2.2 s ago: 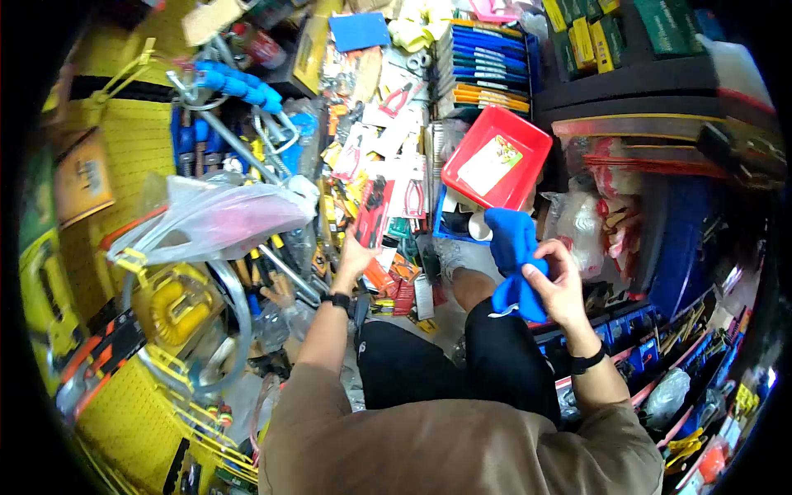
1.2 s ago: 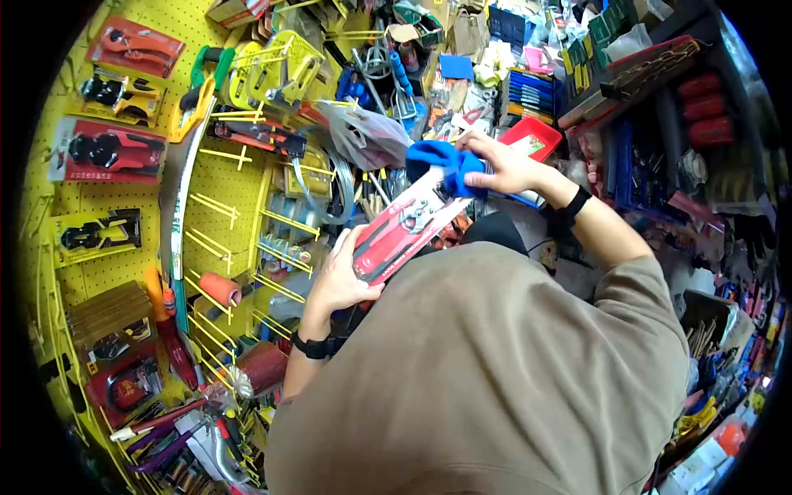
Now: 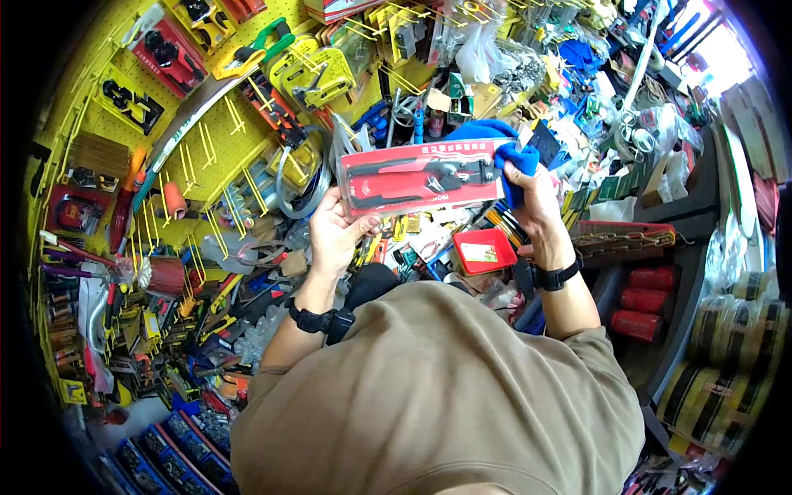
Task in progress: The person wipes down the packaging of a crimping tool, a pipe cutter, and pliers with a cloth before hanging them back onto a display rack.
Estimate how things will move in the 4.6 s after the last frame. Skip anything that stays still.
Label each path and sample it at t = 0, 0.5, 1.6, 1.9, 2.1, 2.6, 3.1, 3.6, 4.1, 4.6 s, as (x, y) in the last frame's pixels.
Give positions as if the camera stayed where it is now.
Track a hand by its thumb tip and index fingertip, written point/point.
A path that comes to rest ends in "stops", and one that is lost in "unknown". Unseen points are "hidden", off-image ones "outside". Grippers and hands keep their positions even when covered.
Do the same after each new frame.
red packaged crimping tool: (423, 176) (431, 165) (407, 164) (389, 171) (386, 180) (390, 195) (392, 200) (402, 200) (398, 207) (389, 205)
blue cloth: (497, 146) (509, 151) (487, 166) (475, 172) (471, 177) (481, 175) (475, 171) (485, 168) stops
left hand: (375, 212)/(359, 183) (367, 176)/(367, 174) (339, 174)/(328, 171) (327, 181)/(326, 177) (321, 192)/(322, 169) (288, 200)/(300, 191) (305, 210)/(304, 212) (304, 210)/(305, 209) (305, 225)/(310, 216) (283, 219)/(296, 202)
right hand: (503, 162)/(502, 143) (505, 182)/(512, 149) (480, 187)/(482, 159) (468, 191)/(470, 166) (467, 199)/(468, 176) (478, 205)/(479, 169) (472, 202)/(481, 169) (484, 206)/(494, 165) (484, 202)/(498, 162) (479, 199)/(488, 157)

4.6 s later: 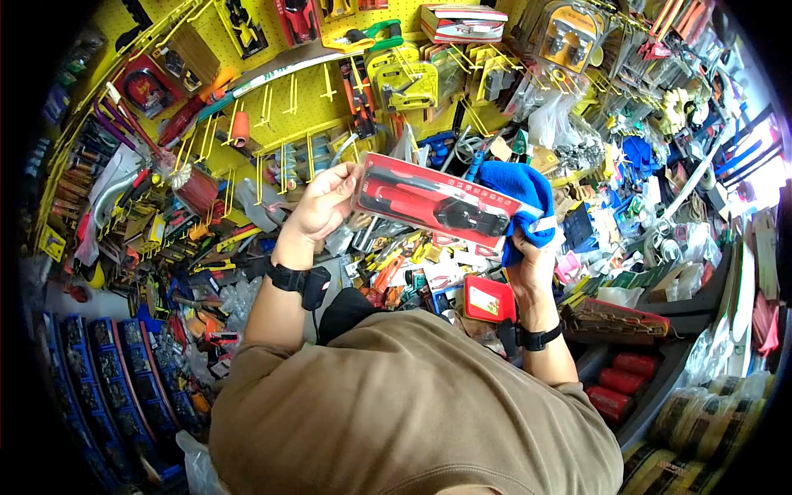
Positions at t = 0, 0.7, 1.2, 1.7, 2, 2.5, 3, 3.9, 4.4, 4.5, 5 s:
red packaged crimping tool: (438, 203) (442, 198) (363, 176) (294, 127) (290, 120) (447, 199) (481, 240) (463, 252) (412, 210) (408, 198) (231, 164)
blue cloth: (523, 202) (524, 181) (337, 214) (264, 168) (283, 154) (496, 138) (519, 180) (494, 217) (477, 209) (474, 202) (304, 191)
left hand: (349, 175)/(365, 168) (361, 172)/(374, 164) (334, 158)/(385, 163) (270, 133)/(305, 141) (273, 113)/(315, 119) (431, 152)/(487, 181) (486, 183)/(514, 197) (461, 212)/(494, 249) (355, 152)/(413, 172) (335, 147)/(400, 161) (179, 147)/(198, 114)
right hand: (510, 231)/(530, 199) (522, 223)/(529, 205) (364, 252)/(356, 227) (307, 88)/(323, 66) (266, 193)/(267, 166) (491, 149)/(502, 116) (498, 209)/(508, 177) (494, 190)/(496, 176) (475, 184)/(474, 185) (471, 180)/(469, 183) (306, 164)/(310, 165)

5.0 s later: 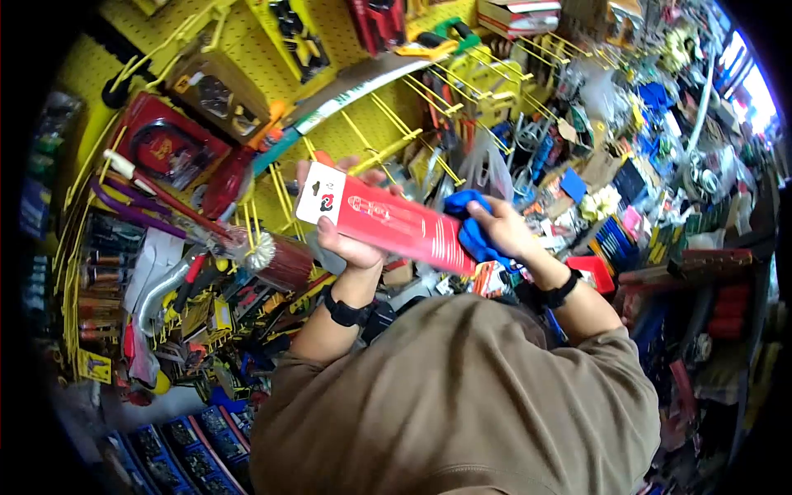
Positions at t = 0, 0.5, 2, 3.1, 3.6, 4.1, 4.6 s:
red packaged crimping tool: (387, 220) (501, 310) (520, 266) (534, 237) (564, 234) (553, 177) (492, 78)
blue cloth: (476, 229) (484, 207) (546, 224) (550, 222) (583, 192) (640, 160) (566, 52)
left hand: (318, 216)/(311, 158) (438, 219)/(484, 181) (510, 188)/(506, 188) (523, 191)/(530, 176) (548, 185)/(551, 173) (528, 134)/(523, 115) (457, 31)/(452, 14)
right hand: (475, 197)/(468, 196) (483, 257)/(465, 205) (549, 217)/(532, 203) (572, 289)/(561, 268) (583, 181)/(570, 169) (629, 121)/(624, 96) outside

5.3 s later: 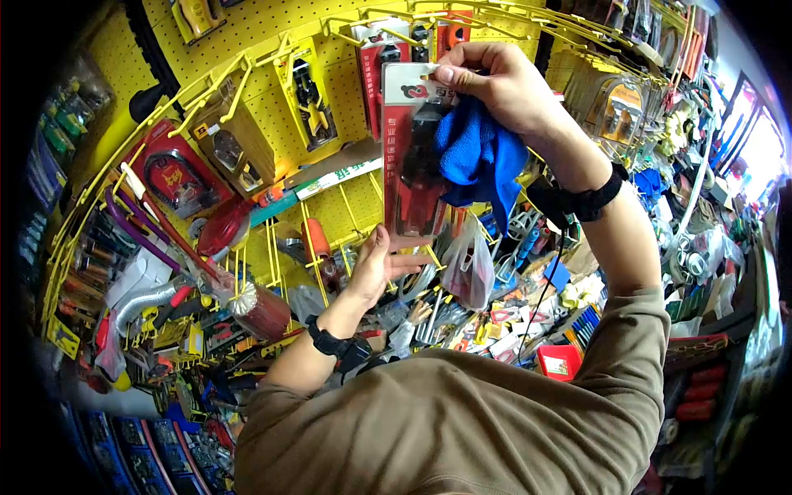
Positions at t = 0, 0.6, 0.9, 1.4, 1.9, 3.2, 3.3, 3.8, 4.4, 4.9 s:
red packaged crimping tool: (416, 158) (417, 158) (424, 157) (426, 199) (453, 219) (420, 253) (420, 257) (437, 263) (435, 259) (437, 254)
blue cloth: (480, 156) (481, 150) (489, 152) (531, 282) (531, 286) (483, 314) (477, 312) (485, 311) (491, 313) (493, 307)
left hand: (382, 223)/(412, 224) (384, 217)/(406, 222) (391, 223)/(410, 229) (358, 230)/(328, 205) (383, 266)/(348, 190) (368, 233)/(360, 224) (370, 247)/(363, 230) (377, 278)/(371, 239) (371, 268)/(366, 234) (368, 268)/(362, 228)
right hand: (432, 72)/(433, 78) (434, 61)/(435, 64) (442, 61)/(444, 67) (563, 177)/(527, 143) (553, 210)/(563, 179) (485, 260)/(472, 250) (482, 265)/(470, 254) (495, 263)/(492, 246) (487, 264)/(485, 255) (490, 256)/(494, 244)

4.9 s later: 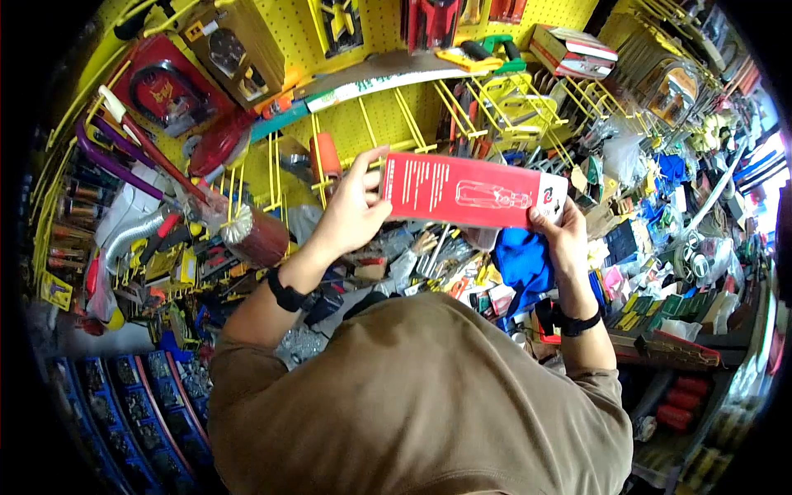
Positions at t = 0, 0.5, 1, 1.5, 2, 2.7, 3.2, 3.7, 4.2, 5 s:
red packaged crimping tool: (473, 192) (475, 183) (473, 178) (470, 170) (512, 120) (488, 47) (466, 31) (435, 2) stops
blue cloth: (523, 264) (530, 262) (539, 262) (552, 260) (595, 159) (559, 57) (532, 38) (493, 10) (500, 158) (597, 302)
left hand: (389, 197)/(386, 149) (400, 172)/(385, 137) (381, 163)/(374, 132) (385, 155)/(378, 132) (445, 155)/(484, 173) (426, 86)/(504, 134) (417, 68)/(482, 105) (413, 32)/(449, 45) (480, 171)/(472, 115) (594, 262)/(604, 259)
right hand: (531, 206)/(536, 192) (535, 197)/(538, 179) (550, 194)/(545, 175) (575, 197)/(553, 160) (598, 46)/(592, 65) outside outside outside (514, 92)/(526, 84) (611, 315)/(611, 306)

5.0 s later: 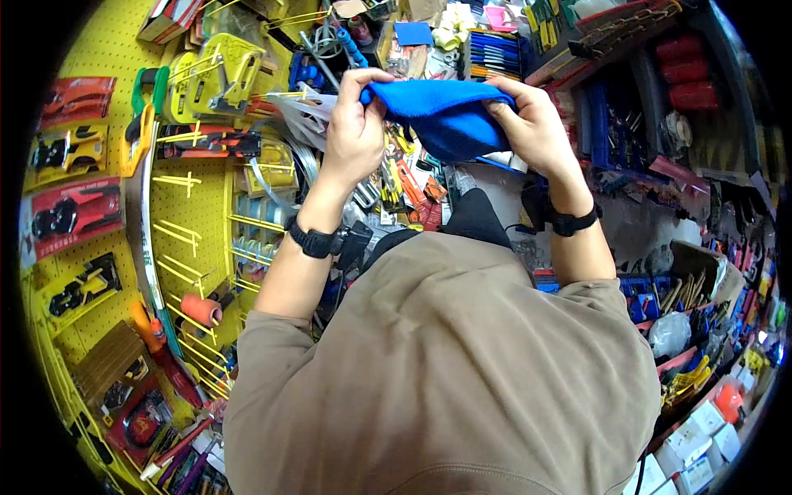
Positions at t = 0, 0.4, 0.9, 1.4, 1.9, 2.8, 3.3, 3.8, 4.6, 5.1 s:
blue cloth: (445, 115) (482, 158) (475, 138) (394, 122) (335, 153) (446, 126) (501, 117) (505, 129) (468, 97) (361, 113)
yellow packaged pliers: hidden hidden hidden hidden hidden hidden (390, 131) (397, 135) (417, 137) (373, 175)
left hand: (383, 91)/(387, 74) (423, 87)/(419, 85) (429, 118)/(428, 111) (361, 95)/(370, 93) (320, 115)/(315, 118) (414, 115)/(416, 114) (413, 135)/(404, 135) (414, 142)/(398, 144) (424, 159)/(415, 148) (386, 202)/(358, 172)
right hand: (482, 103)/(472, 91) (506, 129)/(477, 106) (459, 128)/(452, 111) (417, 118)/(418, 91) (365, 144)/(350, 104) (452, 99)/(450, 86) (507, 113)/(518, 99) (511, 126)/(515, 121) (472, 110)/(474, 97) (397, 134)/(359, 113)

